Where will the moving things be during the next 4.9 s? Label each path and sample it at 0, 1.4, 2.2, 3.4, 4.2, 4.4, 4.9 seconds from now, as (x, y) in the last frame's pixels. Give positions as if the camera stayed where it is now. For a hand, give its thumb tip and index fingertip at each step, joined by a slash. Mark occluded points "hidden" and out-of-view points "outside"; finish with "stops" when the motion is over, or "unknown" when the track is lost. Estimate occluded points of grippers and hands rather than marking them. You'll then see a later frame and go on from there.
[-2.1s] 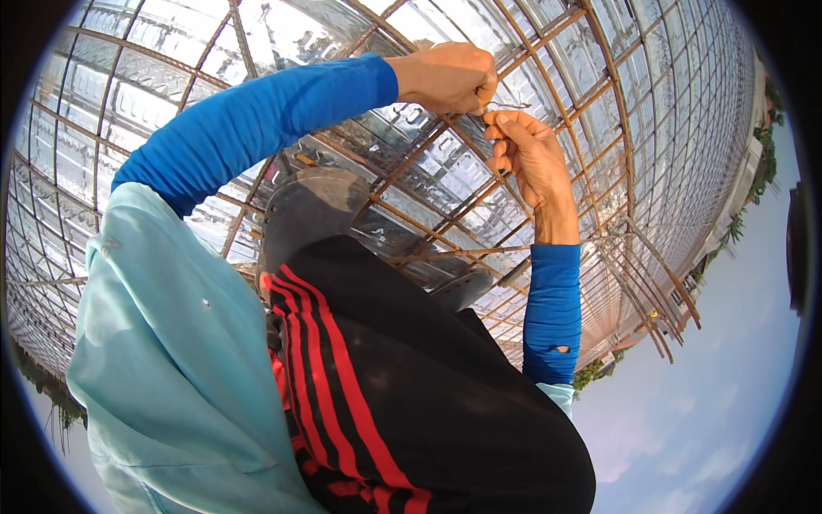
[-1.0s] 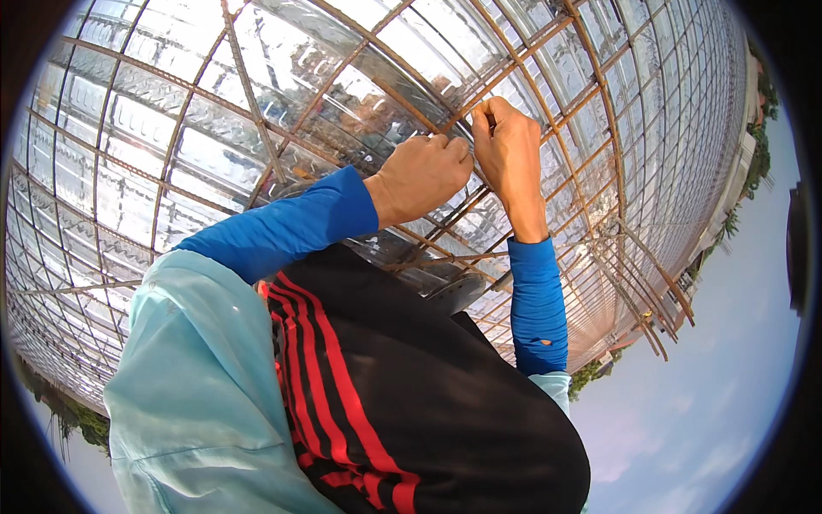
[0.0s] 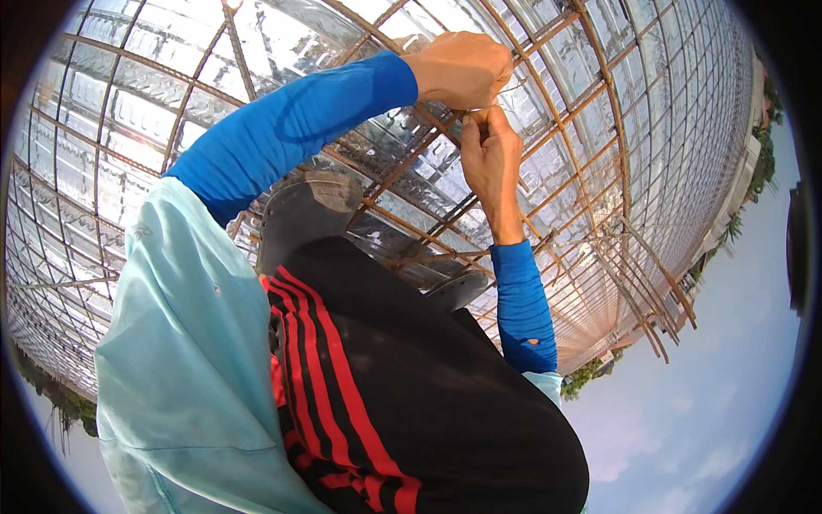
long-handled steel pincers: (502, 278) (502, 278) (502, 278) (524, 255) (499, 190) (500, 190) (492, 175)
thin metal tie wire: (485, 111) (467, 103) (457, 108) hidden (471, 130) (471, 130) (466, 119)
left hand: (479, 92)/(468, 89) (450, 90)/(447, 89) (444, 101)/(441, 94) (452, 239)/(453, 234) (513, 225)/(511, 242) (515, 221)/(514, 239) (508, 204)/(507, 224)
right hand: (468, 123)/(473, 121) (495, 128)/(484, 109) (464, 126)/(474, 130) (492, 266)/(509, 266) (522, 228)/(525, 240) (531, 221)/(530, 237) (532, 199)/(532, 217)

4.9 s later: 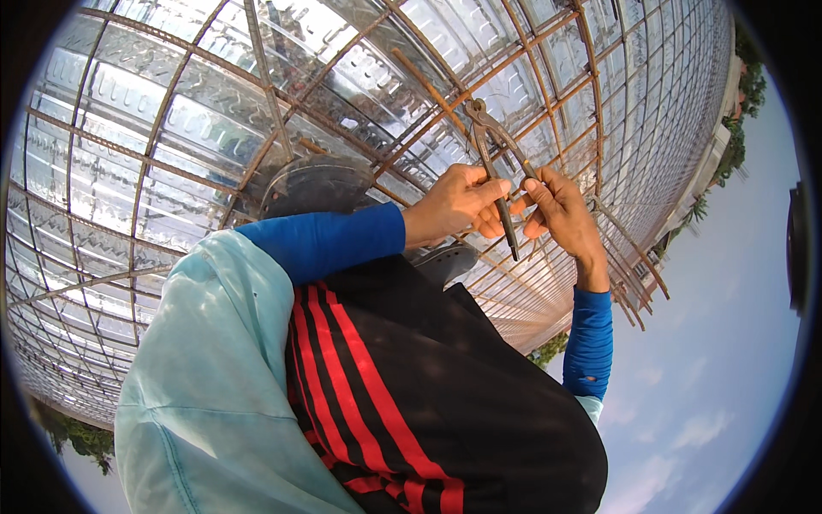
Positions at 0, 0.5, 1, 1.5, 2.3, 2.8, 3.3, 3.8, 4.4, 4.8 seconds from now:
long-handled steel pincers: (500, 155) (502, 151) (508, 147) (512, 140) (512, 147) (519, 133) (528, 113) (534, 102) (505, 145) (504, 151)
left hand: (509, 183)/(505, 202) (512, 172)/(512, 194) (529, 168)/(521, 199) (522, 164)/(517, 189) (491, 113)/(498, 137) (504, 120)/(510, 129) (511, 169)/(508, 184) (501, 170)/(498, 181) (501, 156)/(487, 169) (516, 141)/(520, 152)
right hand: (529, 179)/(526, 195) (525, 181)/(522, 188) (530, 215)/(546, 159) (539, 187)/(539, 164) (531, 190)/(511, 189) (563, 182)/(563, 141) (583, 142)/(582, 132) (584, 115)/(584, 103) (529, 185)/(520, 213) (525, 183)/(505, 216)

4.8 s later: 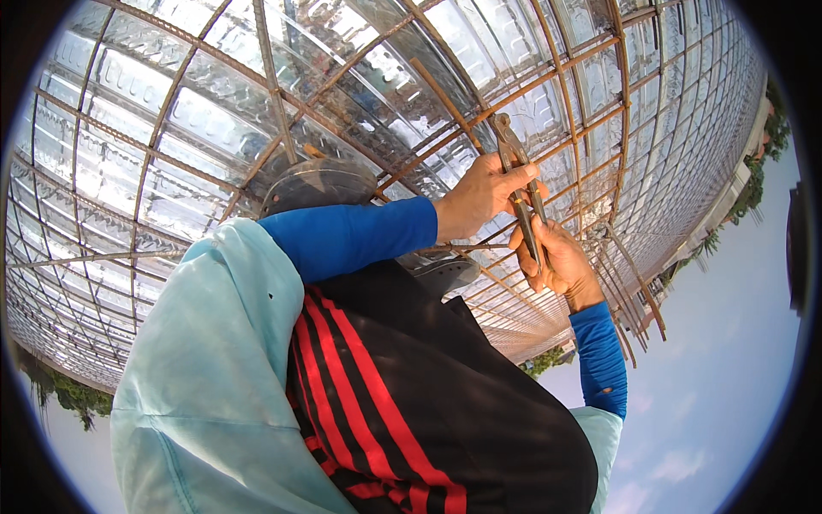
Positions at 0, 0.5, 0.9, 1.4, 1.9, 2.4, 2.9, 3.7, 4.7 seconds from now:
long-handled steel pincers: (519, 180) (524, 168) (528, 171) (553, 148) (569, 138) (555, 141) (553, 142) (550, 153) (546, 163)
left hand: (534, 168)/(536, 178) (535, 161)/(542, 175) (513, 181)/(514, 204) (507, 176)/(509, 205) (508, 170)/(515, 196) (528, 141)/(535, 157) (533, 176)/(541, 174) (532, 190)/(538, 194) (521, 180)/(525, 185)
right hand: (537, 212)/(511, 243) (544, 236)/(561, 195) (533, 219)/(540, 239) (582, 186)/(589, 208) (598, 157)/(608, 180) (600, 195)/(611, 164) (606, 179)/(604, 133) (580, 192)/(586, 184) (570, 205)/(566, 162)

